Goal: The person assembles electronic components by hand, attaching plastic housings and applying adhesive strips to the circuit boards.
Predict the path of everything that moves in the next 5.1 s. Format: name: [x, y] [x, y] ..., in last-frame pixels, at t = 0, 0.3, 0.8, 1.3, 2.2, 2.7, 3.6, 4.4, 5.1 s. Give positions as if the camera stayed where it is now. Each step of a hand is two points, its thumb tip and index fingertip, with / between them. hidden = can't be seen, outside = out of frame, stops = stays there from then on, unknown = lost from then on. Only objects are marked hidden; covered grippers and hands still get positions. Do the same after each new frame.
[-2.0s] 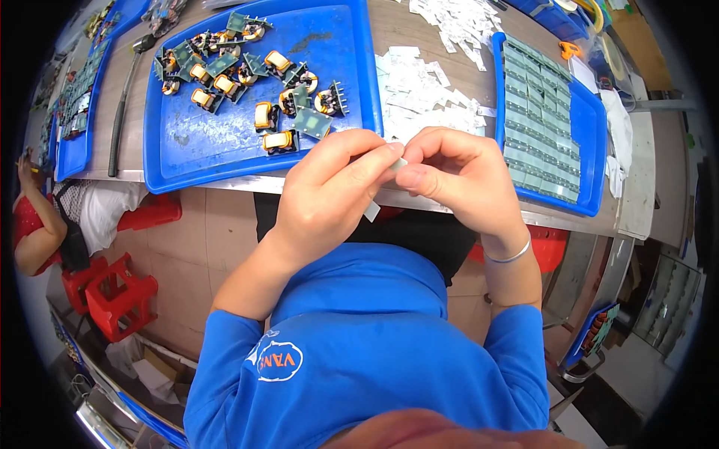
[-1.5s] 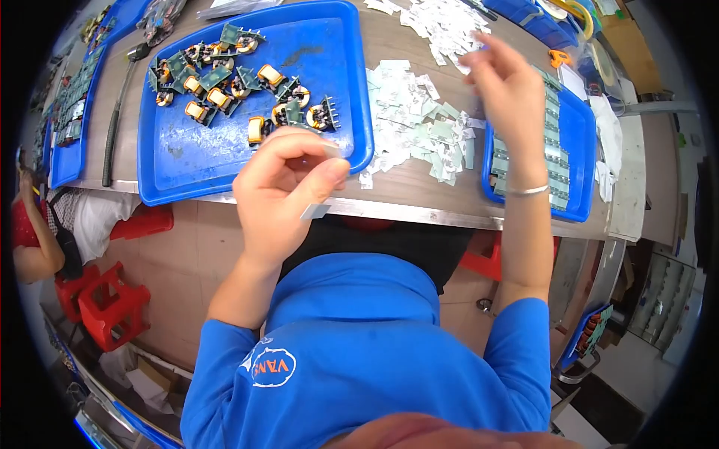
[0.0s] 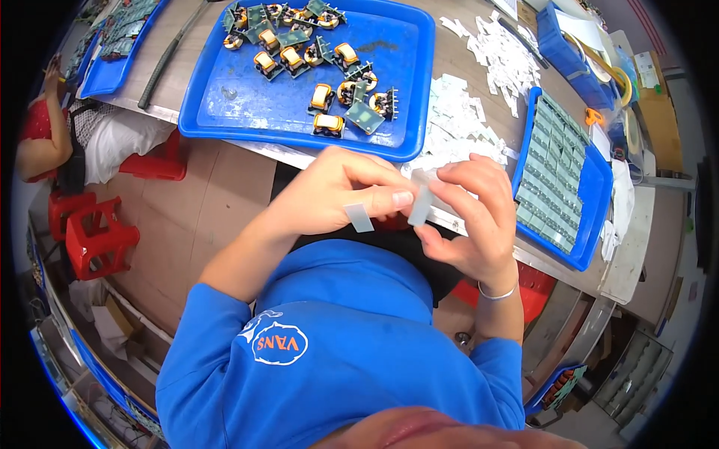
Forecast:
green circuit board with yellow coil: [322, 98] [322, 98] [325, 103] [430, 193] [430, 189] [429, 191] [448, 200] [575, 188] [574, 198]
pale green adhesive strip: [421, 203] [430, 200] [462, 201] [439, 194] [434, 189] [431, 191] [455, 206] [576, 188] [575, 197]
pale green adhesive strip: [358, 218] [298, 123] [276, 140] [373, 195] [376, 193] [376, 194] [390, 202] [382, 194] hidden
left hand: [399, 188]/[406, 191] [305, 90]/[335, 84] [308, 98]/[320, 72] [416, 161]/[443, 153] [418, 163]/[442, 155] [417, 164]/[439, 157] [436, 176]/[455, 173] [417, 174]/[431, 183] unknown
right hand: [423, 224]/[438, 189] [425, 220]/[450, 178] [436, 229]/[470, 171] [424, 216]/[462, 164] [422, 214]/[453, 161] [421, 214]/[449, 160] [471, 212]/[471, 194] [581, 186]/[576, 180] [582, 193]/[580, 188]

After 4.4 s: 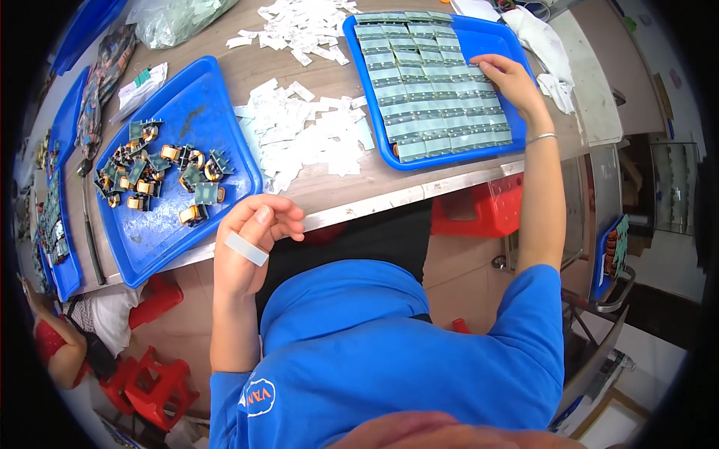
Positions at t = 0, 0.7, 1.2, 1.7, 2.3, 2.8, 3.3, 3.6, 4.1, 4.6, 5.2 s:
green circuit board with yellow coil: [192, 214] [192, 214] [192, 214] [192, 214] [192, 214] [192, 214] [192, 214] [188, 215] [253, 228] stops
pale green adhesive strip: [246, 249] hidden hidden hidden [259, 248] [285, 245] [280, 283] [277, 269] [265, 232] [258, 233] [256, 229]
right hand: [481, 64]/[473, 62] [490, 69]/[485, 66] [485, 66]/[481, 61] [487, 70]/[482, 63] [484, 67]/[483, 59] [340, 241]/[296, 202] [298, 304]/[254, 259] [299, 292]/[257, 244] [283, 257]/[253, 199] [279, 248]/[243, 204] [276, 244]/[241, 198]

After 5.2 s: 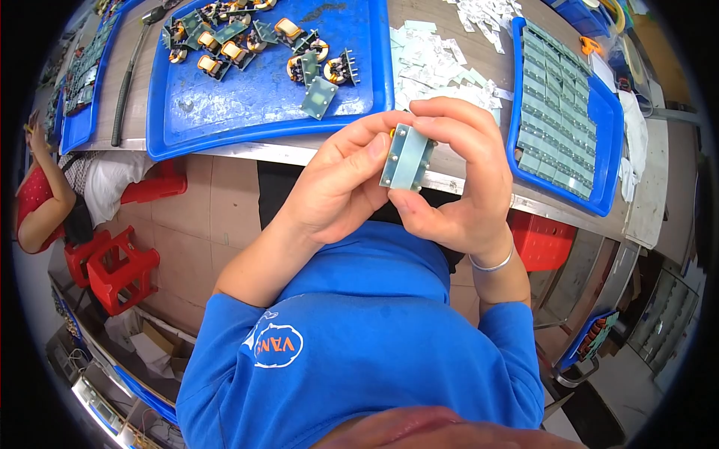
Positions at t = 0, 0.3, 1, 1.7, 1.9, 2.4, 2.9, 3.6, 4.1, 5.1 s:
green circuit board with yellow coil: [406, 158] [407, 156] [395, 136] [604, 100] [606, 108] [595, 119] [595, 119] [587, 117] [588, 116] [599, 118]
pale green adhesive strip: [409, 159] [409, 156] [398, 135] [610, 103] [608, 108] [595, 118] [595, 118] [587, 116] [588, 115] [599, 117]
left hand: [377, 130]/[410, 115] [371, 136]/[412, 115] [366, 122]/[384, 106] [396, 154]/[424, 134] [394, 154]/[421, 140] [388, 150]/[410, 140] [363, 156]/[386, 146] unknown
right hand: [398, 184]/[421, 118] [398, 181]/[421, 117] [385, 201]/[404, 132] [606, 106]/[603, 100] [610, 107]/[607, 105] [604, 114]/[606, 105] [498, 86]/[500, 74] [592, 113]/[589, 110] [594, 116]/[592, 108] [486, 103]/[490, 95]

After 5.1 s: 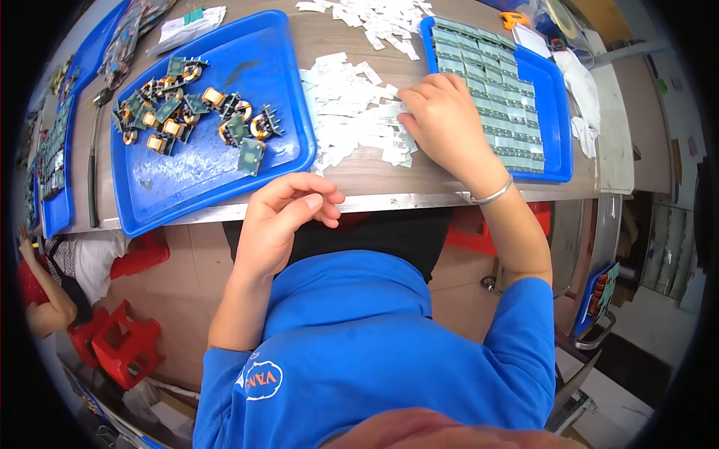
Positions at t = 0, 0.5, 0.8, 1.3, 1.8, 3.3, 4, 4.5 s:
pale green adhesive strip: hidden [339, 171] [314, 161] [328, 173] [312, 185] [319, 191] [266, 208] [286, 224]
pale green adhesive strip: hidden hidden hidden hidden hidden hidden [322, 181] [346, 168]
left hand: [314, 197]/[331, 186] [322, 169]/[348, 171] [301, 170]/[309, 158] [314, 187]/[319, 170] [307, 198]/[305, 174] [294, 187]/[312, 178] [284, 174]/[302, 171] [303, 188]/[325, 181]
right hand: [409, 113]/[410, 104] [359, 194]/[339, 175] [329, 193]/[327, 178] [327, 177]/[325, 185] [312, 187]/[320, 195] [340, 203]/[308, 166] [338, 197]/[333, 155] [353, 189]/[358, 176]

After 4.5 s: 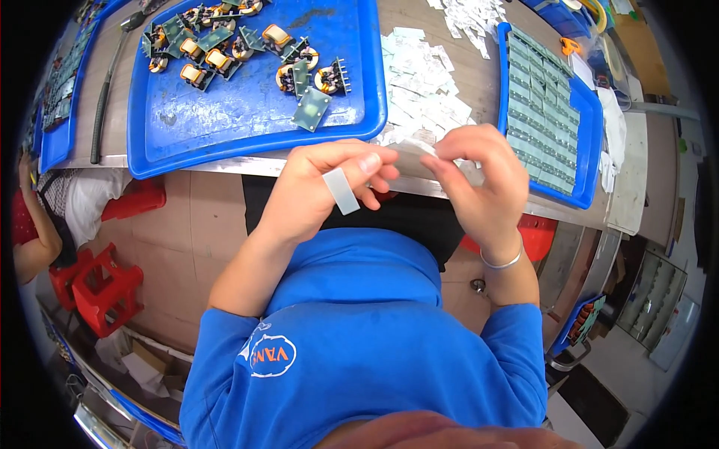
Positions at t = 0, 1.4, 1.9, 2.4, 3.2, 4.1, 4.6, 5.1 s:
pale green adhesive strip: [340, 191] [368, 214] [366, 210] [365, 208] [363, 204] [358, 207] [324, 201] [338, 195]
pale green adhesive strip: [419, 146] [398, 177] [392, 174] [390, 173] [391, 166] [384, 169] [346, 153] [378, 172]
left hand: [372, 156]/[392, 155] [395, 187]/[397, 160] [389, 185]/[388, 163] [391, 186]/[383, 162] [388, 185]/[383, 167] [383, 184]/[376, 165] [351, 163]/[338, 153] [366, 160]/[363, 163]
right hand: [419, 170]/[433, 159] [410, 180]/[404, 185] [410, 172]/[404, 177] [405, 178]/[399, 169] [405, 176]/[408, 166] [401, 172]/[395, 166] [499, 35]/[498, 14] [401, 192]/[389, 141]

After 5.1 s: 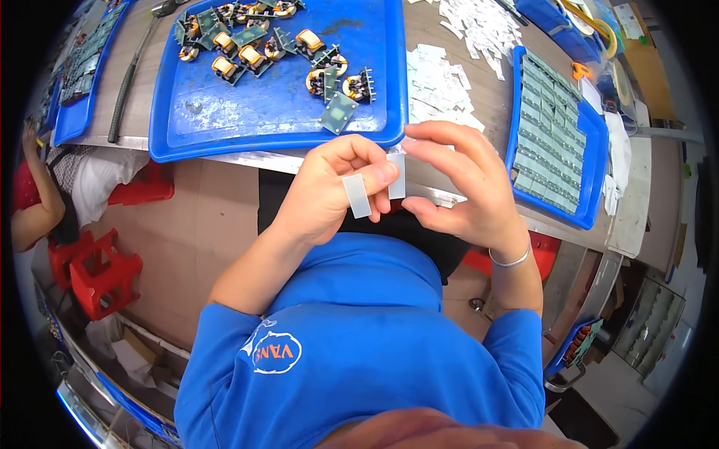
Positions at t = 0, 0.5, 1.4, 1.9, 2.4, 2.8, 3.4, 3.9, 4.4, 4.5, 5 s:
green circuit board with yellow coil: [338, 112] [338, 112] [387, 153] [408, 168] [416, 179] [416, 175] [414, 175] [414, 175] [413, 178] [414, 177] [408, 155]
pale green adhesive strip: [397, 176] [436, 184] [451, 190] [434, 181] [422, 180] [419, 176] [416, 175] [420, 180] [416, 179] [416, 178] [410, 156]
left hand: [386, 165]/[383, 167] [351, 140]/[340, 109] [388, 167]/[391, 111] [378, 156]/[413, 124] [389, 168]/[426, 131] [387, 156]/[420, 127] [387, 155]/[425, 126] [386, 153]/[423, 126] [387, 159]/[424, 131] [390, 161]/[424, 129] [384, 149]/[410, 111]
right hand: [416, 197]/[410, 148] [432, 208]/[454, 159] [438, 222]/[460, 155] [422, 209]/[454, 145] [413, 206]/[446, 146] [412, 201]/[443, 144] [411, 201]/[440, 146] [409, 200]/[443, 152] [409, 203]/[437, 151] [409, 202]/[437, 150] [407, 200]/[426, 145]

